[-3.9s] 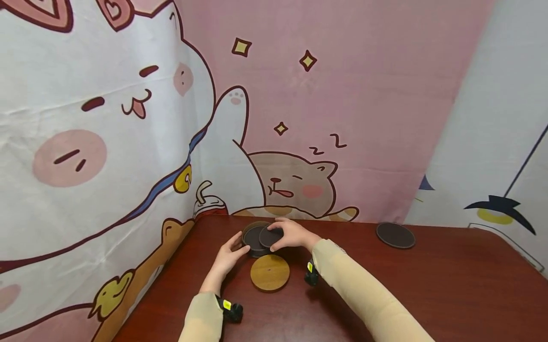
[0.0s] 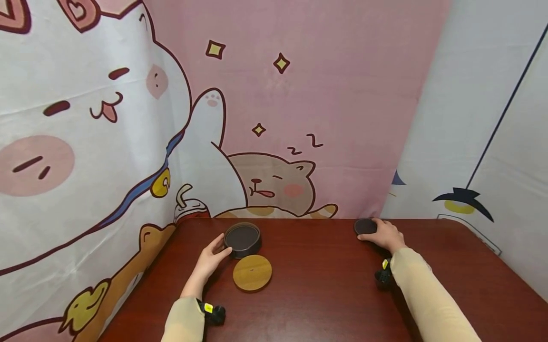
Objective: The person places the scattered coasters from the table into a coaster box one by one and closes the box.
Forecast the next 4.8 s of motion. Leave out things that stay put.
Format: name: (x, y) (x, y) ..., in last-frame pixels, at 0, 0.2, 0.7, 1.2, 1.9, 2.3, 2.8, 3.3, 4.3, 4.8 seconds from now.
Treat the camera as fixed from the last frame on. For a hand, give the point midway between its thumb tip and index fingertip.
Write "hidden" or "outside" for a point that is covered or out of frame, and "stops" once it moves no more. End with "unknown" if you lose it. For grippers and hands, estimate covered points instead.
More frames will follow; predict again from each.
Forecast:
dark round coaster: (368, 228) (367, 228) (356, 218) (342, 214) (318, 212) (299, 215) (277, 218) (259, 227) (239, 237) (238, 237)
right hand: (372, 228) (371, 227) (360, 219) (347, 214) (321, 214) (302, 218) (280, 221) (262, 229) (244, 238) (243, 239)

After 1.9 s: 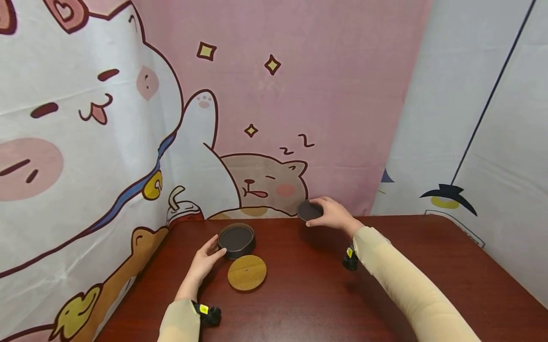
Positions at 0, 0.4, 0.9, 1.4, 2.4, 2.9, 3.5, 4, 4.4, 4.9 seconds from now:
dark round coaster: (311, 211) (292, 214) (271, 218) (253, 227) (233, 238) stops
right hand: (313, 213) (295, 217) (274, 220) (256, 229) (238, 239) (237, 239) (245, 238) (254, 259) (252, 273) (251, 277)

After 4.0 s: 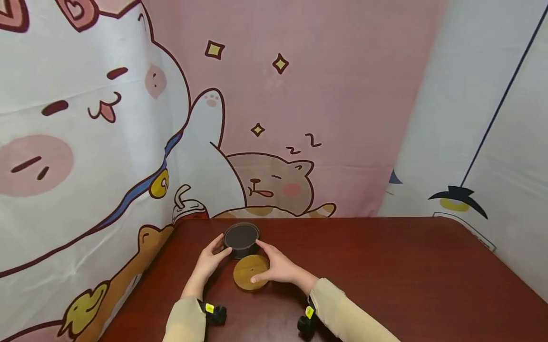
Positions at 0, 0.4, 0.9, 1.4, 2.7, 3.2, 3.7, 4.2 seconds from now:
round wooden lid: (252, 272) (252, 272) (251, 273) (253, 272) (273, 227) (260, 230) (246, 231) (243, 235)
right hand: (259, 259) (257, 273) (256, 277) (258, 277) (278, 231) (265, 233) (251, 234) (248, 236)

